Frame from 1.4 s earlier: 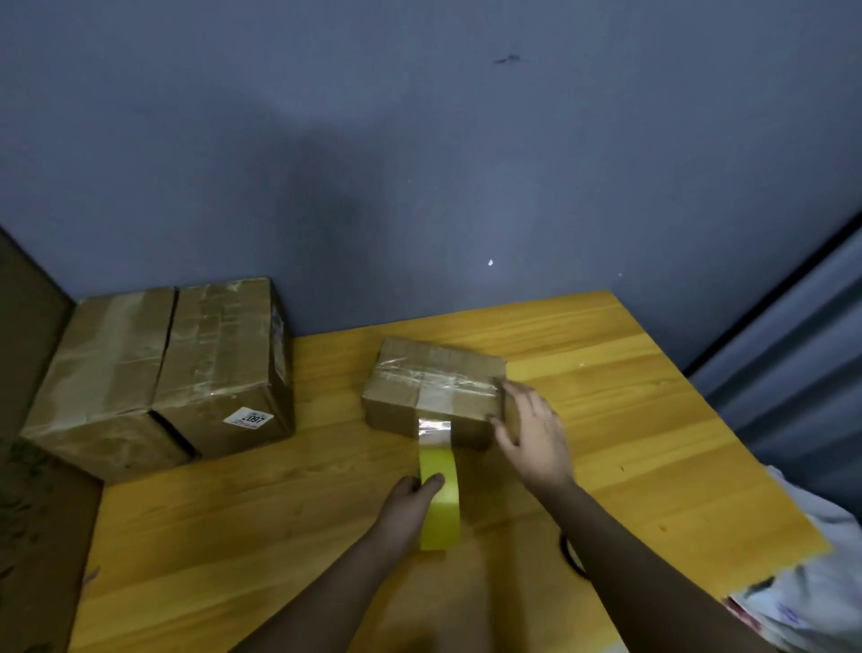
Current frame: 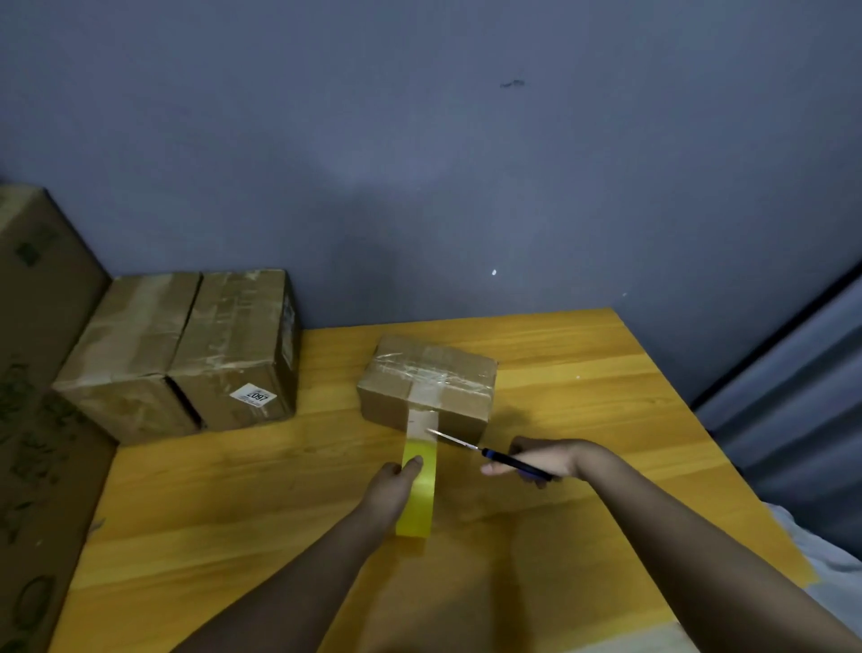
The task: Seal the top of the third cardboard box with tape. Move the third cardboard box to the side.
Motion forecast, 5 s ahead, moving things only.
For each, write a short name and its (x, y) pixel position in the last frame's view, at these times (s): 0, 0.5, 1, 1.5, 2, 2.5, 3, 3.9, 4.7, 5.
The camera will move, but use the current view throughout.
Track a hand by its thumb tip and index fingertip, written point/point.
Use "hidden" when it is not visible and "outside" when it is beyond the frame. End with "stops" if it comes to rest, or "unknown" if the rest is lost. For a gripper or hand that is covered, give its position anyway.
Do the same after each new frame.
yellow packing tape roll: (418, 490) (417, 490) (416, 491) (409, 494) (439, 509) (440, 523) (441, 524) (444, 534) stops
blue-handled scissors: (490, 455) (469, 442) (471, 443) (479, 463) (535, 528) (536, 524) (535, 520) (537, 498) stops
left hand: (418, 453)/(415, 471) (416, 455)/(414, 475) (417, 457)/(414, 475) (413, 487)/(405, 491) (472, 540)/(456, 504) (477, 556)/(460, 520) (475, 562)/(458, 523) (410, 418)/(411, 416) (406, 417)/(410, 434) (408, 417)/(419, 415)
right hand: (475, 465)/(519, 469) (464, 452)/(479, 448) (468, 464)/(494, 448) (478, 480)/(501, 472) (533, 542)/(554, 528) (534, 540)/(552, 523) (528, 535)/(551, 520) (431, 418)/(427, 421) (431, 429)/(425, 445) (419, 428)/(414, 414)

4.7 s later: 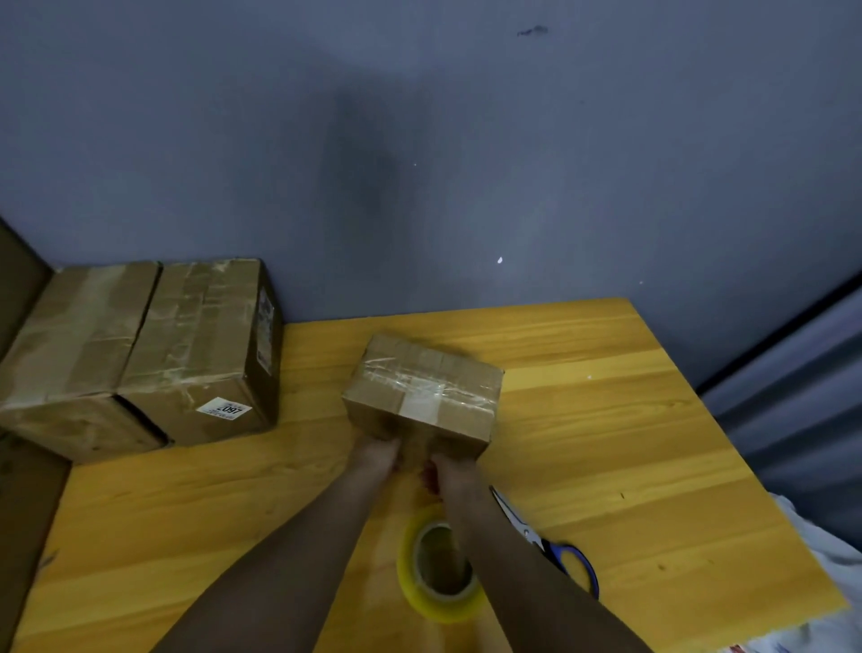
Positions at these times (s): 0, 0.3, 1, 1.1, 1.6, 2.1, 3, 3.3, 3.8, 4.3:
small taped cardboard box: (424, 394) (426, 388) (417, 392) (418, 390) (361, 333) (326, 338) (304, 326) (303, 341) stops
yellow packing tape roll: (442, 564) (442, 564) (442, 564) (442, 564) (442, 564) (442, 564) (442, 564) (442, 564) (438, 546) (436, 552)
blue-handled scissors: (545, 547) (545, 547) (545, 547) (545, 547) hidden hidden hidden hidden (555, 571) (589, 586)
left hand: (401, 433)/(406, 453) (403, 435)/(416, 431) (444, 414)/(442, 422) (440, 404)/(435, 411) (355, 363)/(337, 361) (269, 357)/(268, 338) (293, 388)/(306, 361) (349, 508)/(380, 448) (455, 622)/(452, 547) (445, 599)/(444, 565)
right hand: (430, 449)/(423, 468) (416, 448)/(410, 430) (463, 380)/(483, 359) (457, 385)/(481, 373) (373, 343)/(386, 347) (315, 333)/(342, 339) (353, 353)/(366, 349) (444, 437)/(450, 424) (518, 538)/(533, 504) (533, 609)/(548, 527)

